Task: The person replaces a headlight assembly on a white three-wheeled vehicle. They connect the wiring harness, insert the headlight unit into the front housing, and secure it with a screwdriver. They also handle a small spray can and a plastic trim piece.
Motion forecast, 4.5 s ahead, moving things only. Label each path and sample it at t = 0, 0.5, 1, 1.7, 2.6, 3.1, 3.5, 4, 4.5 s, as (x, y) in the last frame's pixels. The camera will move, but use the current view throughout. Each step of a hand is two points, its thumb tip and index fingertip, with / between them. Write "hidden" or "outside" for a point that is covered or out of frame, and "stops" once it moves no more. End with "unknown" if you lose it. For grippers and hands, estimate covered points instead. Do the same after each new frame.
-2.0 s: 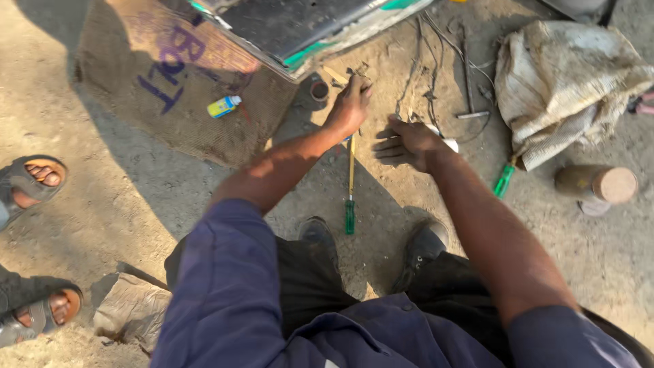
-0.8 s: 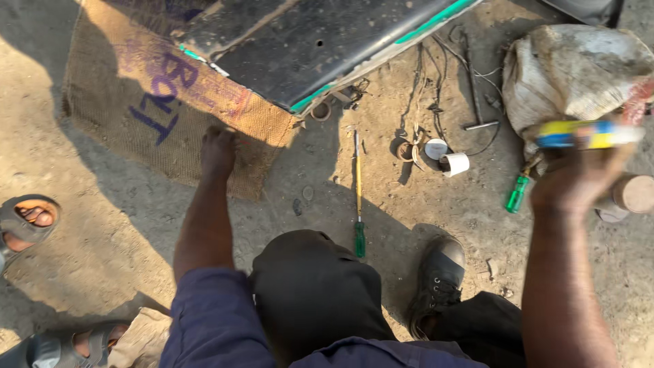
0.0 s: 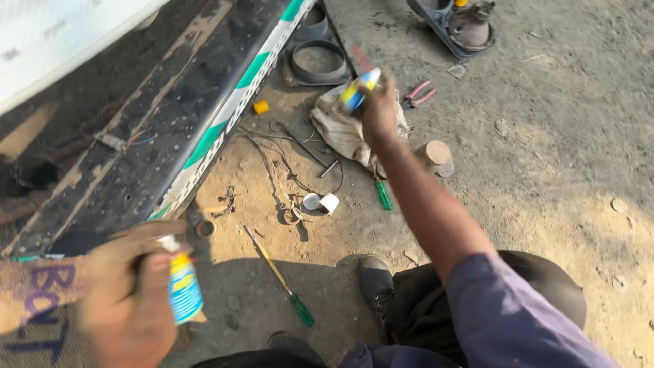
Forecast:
yellow and blue spray can: (358, 92) (460, 35) (385, 144) (459, 83) (341, 147) (344, 145) (328, 148) (342, 193) (351, 223)
small blue and yellow spray can: (184, 286) (261, 184) (282, 237) (295, 220) hidden hidden hidden hidden (284, 179)
small metal screw: hidden hidden hidden (291, 183) (286, 160) (287, 161) (269, 166) (257, 169) (246, 171)
left hand: (206, 252)/(197, 240) (269, 173)/(269, 171) (281, 205)/(280, 203) (299, 181)/(293, 178) (286, 166)/(291, 153) (285, 166)/(293, 161) (263, 163)/(271, 153) (240, 154)/(241, 156) (254, 167)/(258, 158)
right hand: (363, 85)/(376, 66) (437, 53)/outside (389, 139)/(374, 102) (438, 99)/(451, 60) (328, 163)/(314, 140) (324, 156)/(318, 142) (305, 161)/(299, 148) (255, 238)/(253, 227) (297, 173)/(291, 145)

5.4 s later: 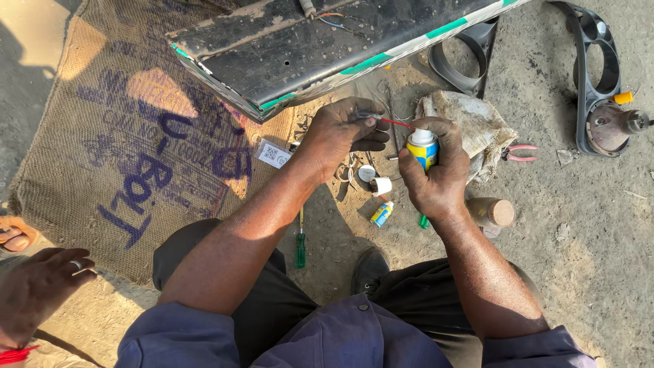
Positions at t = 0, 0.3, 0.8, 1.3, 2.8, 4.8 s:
small blue and yellow spray can: (422, 152) (421, 148) (399, 155) outside (352, 143) (352, 143)
long screwdriver with green handle and yellow shaft: (301, 227) (301, 227) (301, 227) (301, 227) (393, 220) hidden
small metal screw: (368, 116) (367, 116) (358, 118) (357, 108) (383, 39) hidden
left hand: (371, 119)/(379, 111) (372, 120)/(377, 114) (368, 120)/(371, 111) (366, 113)/(363, 102) (395, 60)/(395, 63) outside
right hand: (405, 152)/(419, 130) (404, 149)/(418, 125) (394, 160)/(404, 135) outside (395, 229)/(392, 217) outside

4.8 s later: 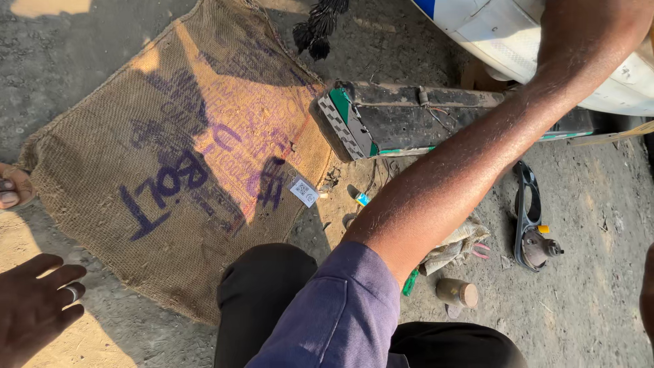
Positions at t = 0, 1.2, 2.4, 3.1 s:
long screwdriver with green handle and yellow shaft: hidden outside outside (653, 161)
left hand: outside outside (648, 52)/outside (616, 46)/(619, 61)
right hand: (640, 242)/(640, 237) (646, 229)/(643, 224) outside (618, 209)/(616, 173)

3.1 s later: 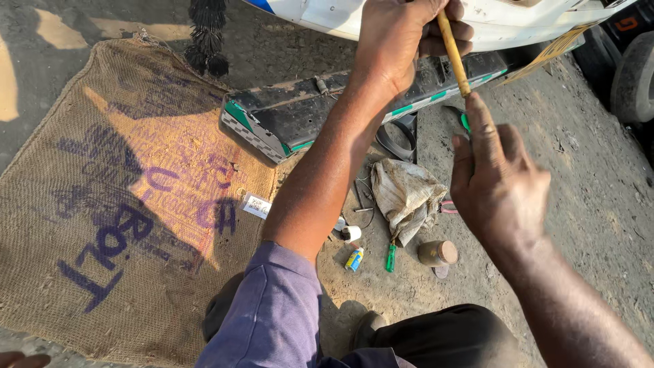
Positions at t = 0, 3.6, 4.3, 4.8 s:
long screwdriver with green handle and yellow shaft: (461, 80) (323, 102) (339, 252) (339, 252)
left hand: outside/(454, 0) (428, 55)/(419, 65) (369, 194)/(368, 177) (375, 125)/(379, 88)
right hand: (489, 130)/(485, 99) (446, 185)/(425, 175) (402, 213)/(404, 201) (412, 156)/(416, 162)

